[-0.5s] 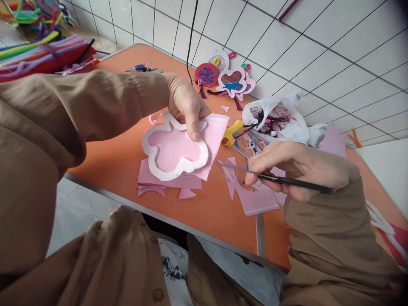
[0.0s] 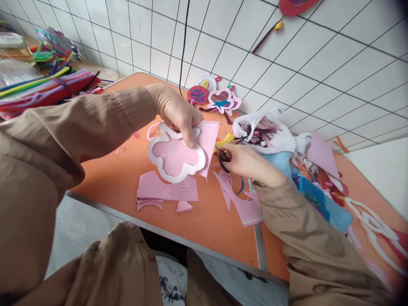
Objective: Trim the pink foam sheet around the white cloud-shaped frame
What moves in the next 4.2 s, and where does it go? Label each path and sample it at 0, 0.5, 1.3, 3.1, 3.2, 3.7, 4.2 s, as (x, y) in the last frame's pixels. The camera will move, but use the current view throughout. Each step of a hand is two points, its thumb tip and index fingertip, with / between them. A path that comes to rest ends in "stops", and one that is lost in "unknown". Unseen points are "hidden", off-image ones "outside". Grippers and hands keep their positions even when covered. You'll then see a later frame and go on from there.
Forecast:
pink foam sheet with white cloud-shaped frame: (180, 153) (183, 149) (188, 149) (212, 138) (216, 135) (226, 127) (220, 129)
black-handled scissors: (222, 156) (213, 157) (207, 166) stops
left hand: (202, 147)/(199, 127) (207, 101)/(199, 105) (194, 152)/(196, 140) (228, 60)/(215, 88) (227, 56)/(207, 90) (226, 76)/(216, 119) (216, 118)/(205, 132)
right hand: (221, 161)/(221, 160) (209, 158)/(213, 154) (203, 156)/(214, 161) (227, 139)/(231, 136) (231, 136)/(238, 131) (246, 129)/(254, 123) (234, 132)/(242, 126)

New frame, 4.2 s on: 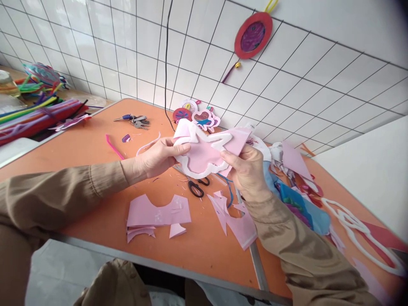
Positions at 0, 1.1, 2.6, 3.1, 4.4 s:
pink foam sheet with white cloud-shaped frame: (203, 151) (198, 157) (197, 157) (195, 159) (193, 161)
left hand: (197, 144)/(191, 155) (195, 164)/(189, 161) (197, 167)/(193, 160) (194, 171)/(189, 167) (187, 165)/(186, 169)
right hand: (216, 152)/(222, 146) (208, 153)/(216, 152) (207, 154)/(213, 151) (203, 156)/(210, 153) (203, 160)/(210, 156)

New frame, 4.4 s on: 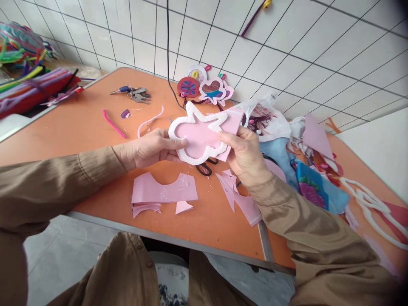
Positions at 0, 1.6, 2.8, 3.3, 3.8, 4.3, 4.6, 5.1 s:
pink foam sheet with white cloud-shaped frame: (200, 135) (193, 146) (191, 149) (191, 148) (190, 147) stops
left hand: (193, 139)/(192, 145) (189, 132)/(182, 143) (187, 133)/(188, 141) (185, 129)/(188, 134) (182, 120)/(183, 130) (176, 117)/(175, 126) (175, 115)/(172, 132) (185, 126)/(186, 130)
right hand: (212, 135)/(220, 129) (204, 142)/(211, 139) (202, 144)/(208, 141) (202, 144)/(208, 141) (201, 143)/(208, 140) (201, 144)/(208, 140) stops

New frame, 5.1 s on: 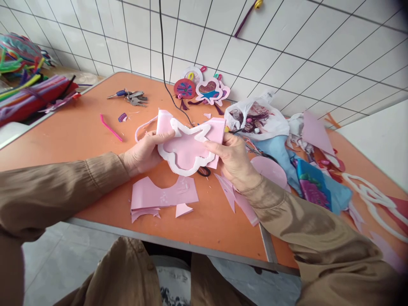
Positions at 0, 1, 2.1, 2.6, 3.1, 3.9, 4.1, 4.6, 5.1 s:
left hand: (181, 128)/(182, 131) (179, 134)/(180, 137) (186, 134)/(179, 139) (187, 134)/(176, 140) (183, 128)/(186, 129) (184, 131)/(182, 136) (187, 134)/(178, 138) (186, 134)/(178, 137) (181, 134)/(177, 137)
right hand: (201, 144)/(206, 140) (197, 145)/(205, 141) (196, 148)/(202, 145) stops

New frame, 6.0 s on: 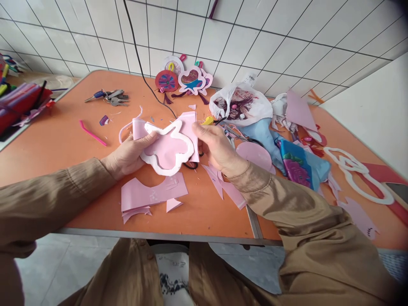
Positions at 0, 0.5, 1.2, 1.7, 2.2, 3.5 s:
pink foam sheet with white cloud-shaped frame: (167, 147) (159, 136) (154, 131) (151, 129) (148, 126) (148, 126)
black-handled scissors: (191, 165) (185, 156) (186, 155) (187, 139) (189, 132) (192, 137)
left hand: (163, 129)/(160, 133) (152, 120)/(149, 122) (147, 117)/(146, 119) (142, 115)/(144, 115) (133, 118)/(139, 113) (136, 114)/(138, 112)
right hand: (185, 122)/(194, 143) (188, 159)/(185, 159) (191, 157)/(185, 153) (189, 149)/(181, 136) (187, 146)/(185, 145) (184, 151)/(191, 148)

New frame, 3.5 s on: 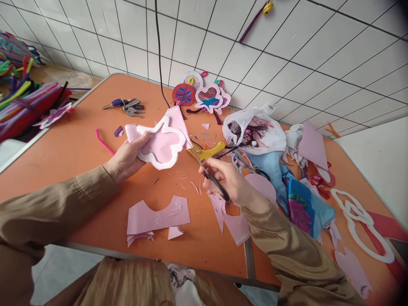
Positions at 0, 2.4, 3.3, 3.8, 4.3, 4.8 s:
pink foam sheet with white cloud-shaped frame: (161, 143) (160, 139) (168, 151) stops
black-handled scissors: (205, 170) (228, 169) (207, 167) (200, 169) (202, 166) (203, 166)
left hand: (151, 131)/(154, 128) (157, 123)/(152, 127) (163, 134)/(161, 138) stops
right hand: (195, 184)/(201, 175) (216, 188)/(212, 165) (197, 180)/(193, 171) (194, 181)/(187, 170) (198, 174)/(192, 173) (199, 178)/(193, 174)

